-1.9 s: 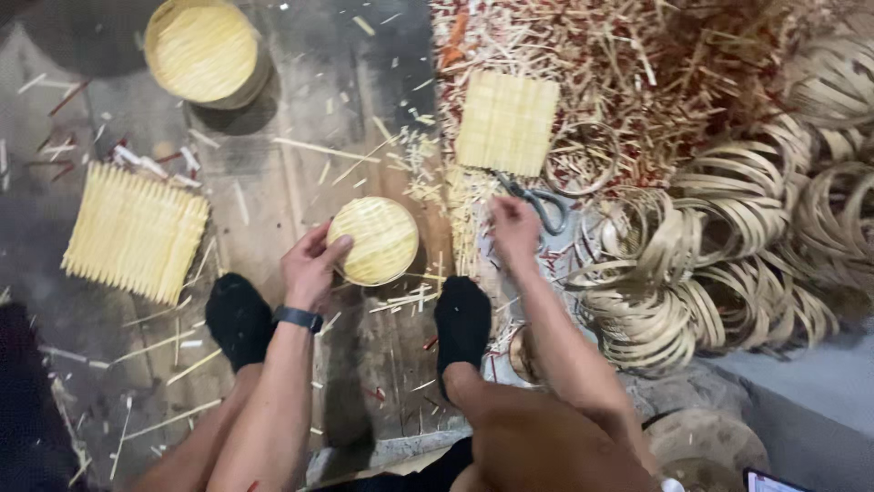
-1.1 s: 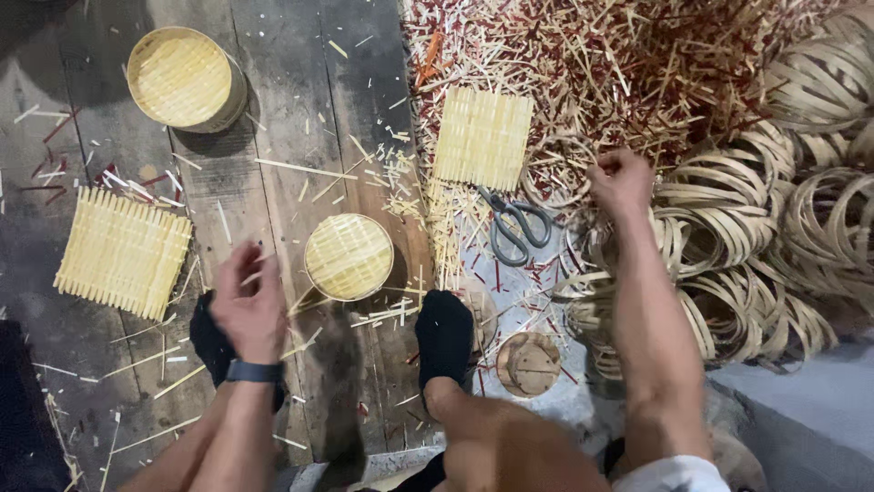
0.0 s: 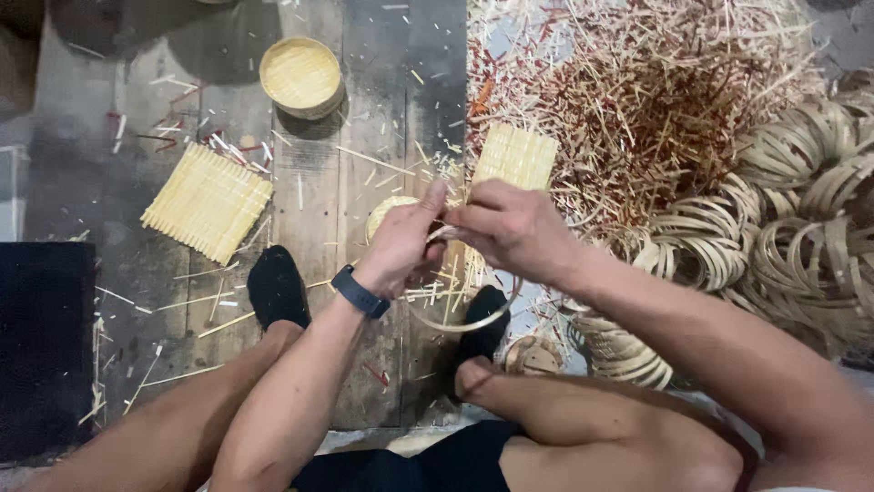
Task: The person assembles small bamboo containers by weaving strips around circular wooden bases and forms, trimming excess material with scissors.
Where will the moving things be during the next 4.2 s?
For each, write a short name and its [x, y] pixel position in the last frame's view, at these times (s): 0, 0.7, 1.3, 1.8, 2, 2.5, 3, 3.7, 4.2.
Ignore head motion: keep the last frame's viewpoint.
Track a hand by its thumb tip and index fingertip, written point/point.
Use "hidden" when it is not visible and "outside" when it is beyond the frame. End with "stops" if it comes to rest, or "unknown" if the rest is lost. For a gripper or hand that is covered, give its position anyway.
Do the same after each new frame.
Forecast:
thin bamboo ring: [463, 280] [542, 266] stops
thin bamboo ring: hidden hidden [620, 149] [492, 291] [456, 297] [441, 279] [406, 218] [389, 203] [389, 214]
left hand: [435, 186]/[453, 229] [384, 224]/[387, 231] [429, 210]/[427, 197] [427, 187]/[453, 220] [407, 179]/[409, 246] [385, 192]/[398, 242] [350, 173]/[374, 191] [338, 184]/[345, 203] [358, 227]/[352, 225]
right hand: [453, 238]/[457, 222] [561, 178]/[575, 161] [602, 162]/[604, 149] [461, 239]/[467, 217] [425, 248]/[428, 237] [406, 233]/[415, 220] [455, 163]/[443, 191] [425, 194]/[427, 194] [418, 197]/[422, 189]

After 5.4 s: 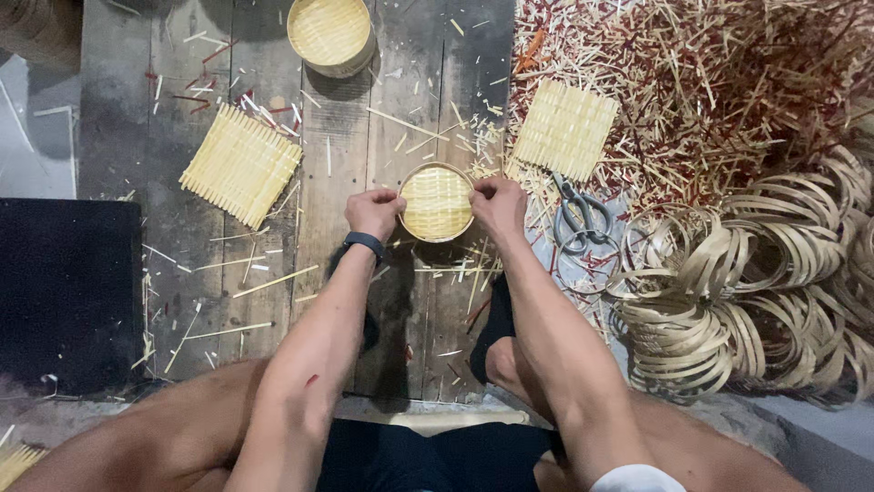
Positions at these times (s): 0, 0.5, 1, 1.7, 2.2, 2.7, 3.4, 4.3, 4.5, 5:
round woven bamboo disc: [437, 204] [437, 204] [437, 204] [437, 204] [436, 203] [404, 193] hidden hidden hidden hidden
round wooden form with block handle: hidden hidden hidden hidden hidden [421, 163] [454, 228] [459, 250] stops
thin bamboo ring: [437, 202] [434, 202] [437, 204] [441, 208] [438, 204] [408, 192] [451, 226] [458, 249] stops
left hand: [400, 200]/[394, 197] [398, 197]/[392, 194] [403, 198]/[396, 192] [440, 168]/[433, 169] [425, 173]/[408, 173] [370, 173]/[386, 169] [421, 201]/[433, 186] [444, 208]/[450, 210] [447, 212]/[451, 216] [445, 216]/[453, 218]
right hand: [473, 192]/[476, 187] [471, 195]/[476, 192] [471, 198]/[477, 197] [461, 182]/[468, 189] [464, 193]/[467, 197] [436, 202]/[436, 192] [485, 205]/[481, 197] [471, 203]/[462, 207] stops

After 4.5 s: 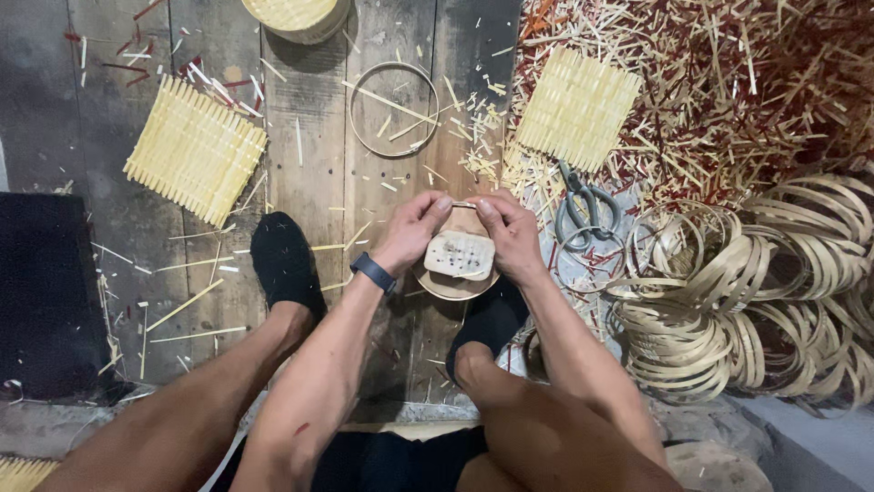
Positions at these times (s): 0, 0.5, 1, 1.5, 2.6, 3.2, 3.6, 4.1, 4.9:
round wooden form with block handle: [459, 254] [457, 257] [456, 253] [452, 254] [442, 228] [449, 205] [446, 216] [459, 219] [450, 239]
thin bamboo ring: [457, 253] [456, 256] [456, 253] [451, 253] [443, 229] [449, 201] [446, 215] [458, 216] [452, 235]
left hand: [446, 205]/[451, 208] [444, 209]/[454, 209] [439, 208]/[447, 207] [431, 208]/[435, 199] [407, 199]/[413, 191] [358, 217]/[359, 212] [408, 226]/[398, 198] [415, 228]/[442, 176] [456, 192]/[450, 191]
right hand: [478, 207]/[469, 206] [478, 210]/[469, 206] [472, 206]/[460, 218] [473, 206]/[456, 208] [482, 198]/[477, 192] [435, 234]/[447, 194] [436, 248]/[462, 190] [458, 261]/[494, 202] [485, 227]/[490, 210]

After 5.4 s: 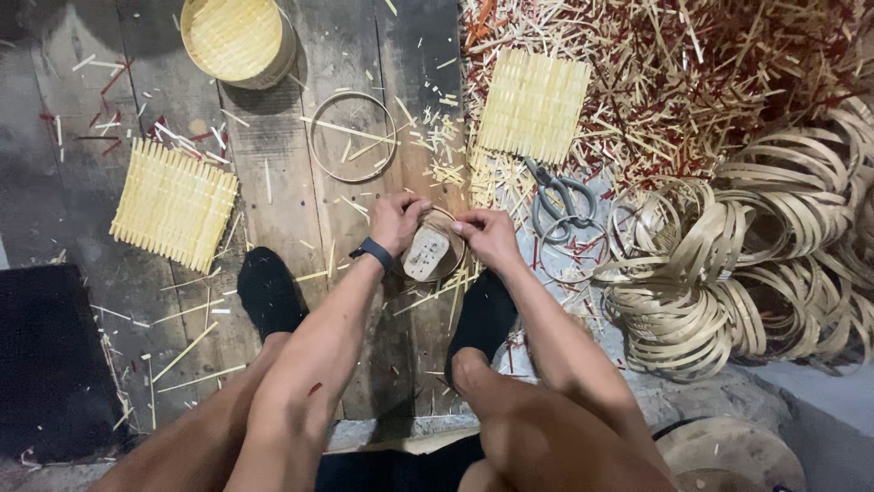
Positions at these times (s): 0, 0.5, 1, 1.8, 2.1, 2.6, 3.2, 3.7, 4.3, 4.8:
round woven bamboo disc: hidden hidden hidden [392, 229] [386, 230] [333, 179] [250, 28] [249, 29] [236, 25] [236, 25]
round wooden form with block handle: [429, 249] [420, 255] [418, 262] [492, 226] [486, 216] [495, 229] [515, 238] [507, 232] [428, 230] [410, 226]
thin bamboo ring: [430, 245] [420, 252] [419, 261] [392, 229] [386, 230] [333, 179] [250, 28] [249, 29] [236, 25] [236, 25]
thin bamboo ring: [352, 137] [352, 137] [352, 137] [352, 137] [352, 137] [352, 137] [352, 137] [352, 137] [351, 136] [400, 159]
left hand: [426, 204]/[422, 204] [391, 212]/[408, 216] [403, 219]/[401, 241] [349, 214]/[351, 207] [364, 221]/[353, 209] [331, 225]/[339, 208] [262, 91]/[268, 70] [266, 91]/[270, 72] [371, 181]/[369, 168] [365, 182]/[372, 174]
right hand: [457, 224]/[460, 219] [432, 280]/[421, 240] [426, 296]/[402, 260] [487, 236]/[506, 210] [478, 237]/[496, 200] [482, 242]/[508, 210] [505, 253]/[529, 221] [498, 244]/[525, 212] [439, 222]/[433, 227] [435, 231]/[445, 221]

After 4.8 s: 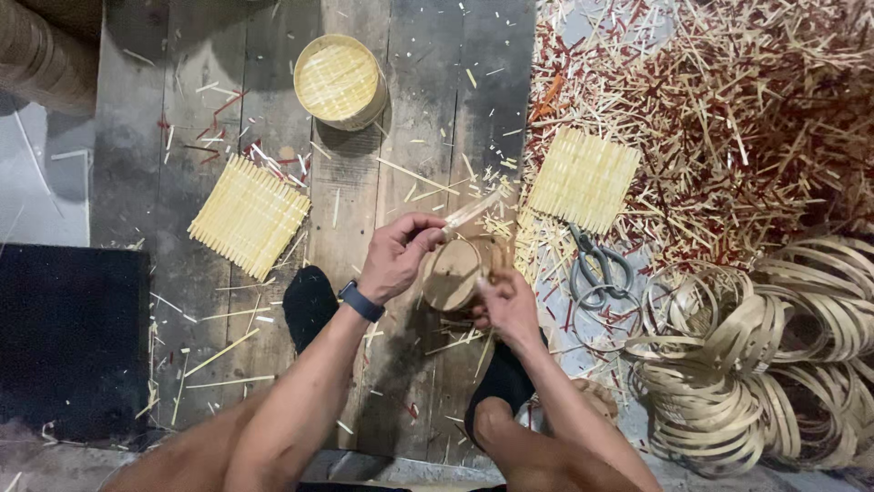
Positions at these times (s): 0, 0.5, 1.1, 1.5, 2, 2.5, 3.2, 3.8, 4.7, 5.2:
thin bamboo ring: [471, 219] [477, 277] [549, 314] [553, 338] [536, 317] hidden hidden hidden hidden hidden
square woven bamboo mat: [583, 180] [583, 180] [583, 180] [583, 180] [583, 180] [583, 180] [588, 185] [465, 265] [461, 262] [459, 259]
left hand: [434, 233]/[441, 226] [459, 240]/[459, 236] [532, 359]/[508, 337] [546, 391]/[508, 343] [532, 351]/[535, 348] [445, 288]/[424, 254] [428, 281]/[421, 266] [414, 255]/[413, 245] [423, 263]/[405, 245] [447, 297]/[460, 265]
right hand: [482, 286]/[491, 278] [535, 264]/[521, 255] [579, 266]/[579, 297] [581, 278]/[563, 297] [587, 256]/[575, 293] [649, 221]/[676, 196] [625, 199]/[637, 201] [467, 322]/[451, 298] [497, 268]/[507, 261] [493, 268]/[504, 261]

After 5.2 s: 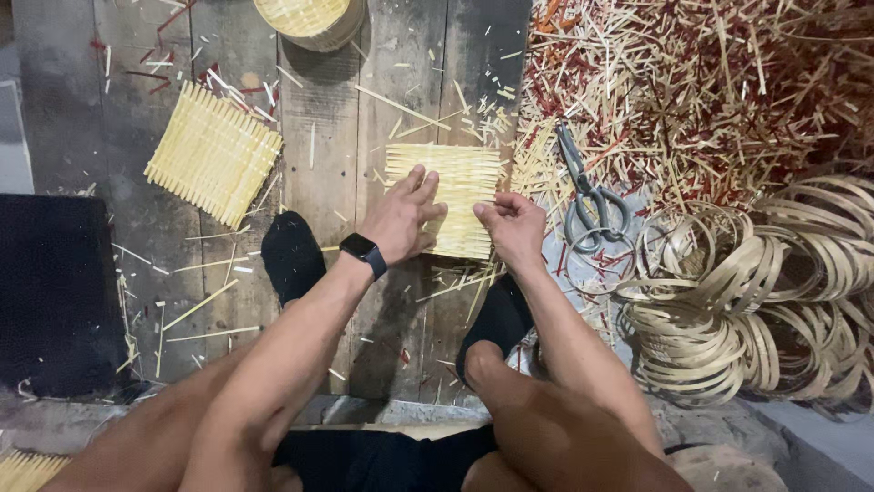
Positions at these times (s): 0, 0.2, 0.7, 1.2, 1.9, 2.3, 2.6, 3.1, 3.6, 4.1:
thin bamboo ring: [599, 261] [599, 261] [607, 260] [553, 296] [499, 282] [493, 259] [466, 237] [447, 200] stops
left hand: [430, 240]/[445, 205] [426, 241]/[443, 208] [439, 245]/[449, 208] [546, 176]/[545, 188] [457, 197]/[491, 231] [441, 186]/[450, 212] [435, 176]/[421, 205] [395, 175]/[396, 173] [407, 193]/[401, 184] [409, 195]/[400, 186]
right hand: [479, 209]/[490, 202] [475, 209]/[487, 203] [623, 250]/[636, 232] [570, 245]/[554, 237] [505, 240]/[518, 214] [560, 220]/[535, 243] [522, 181]/[538, 220] [489, 199]/[494, 191] stops

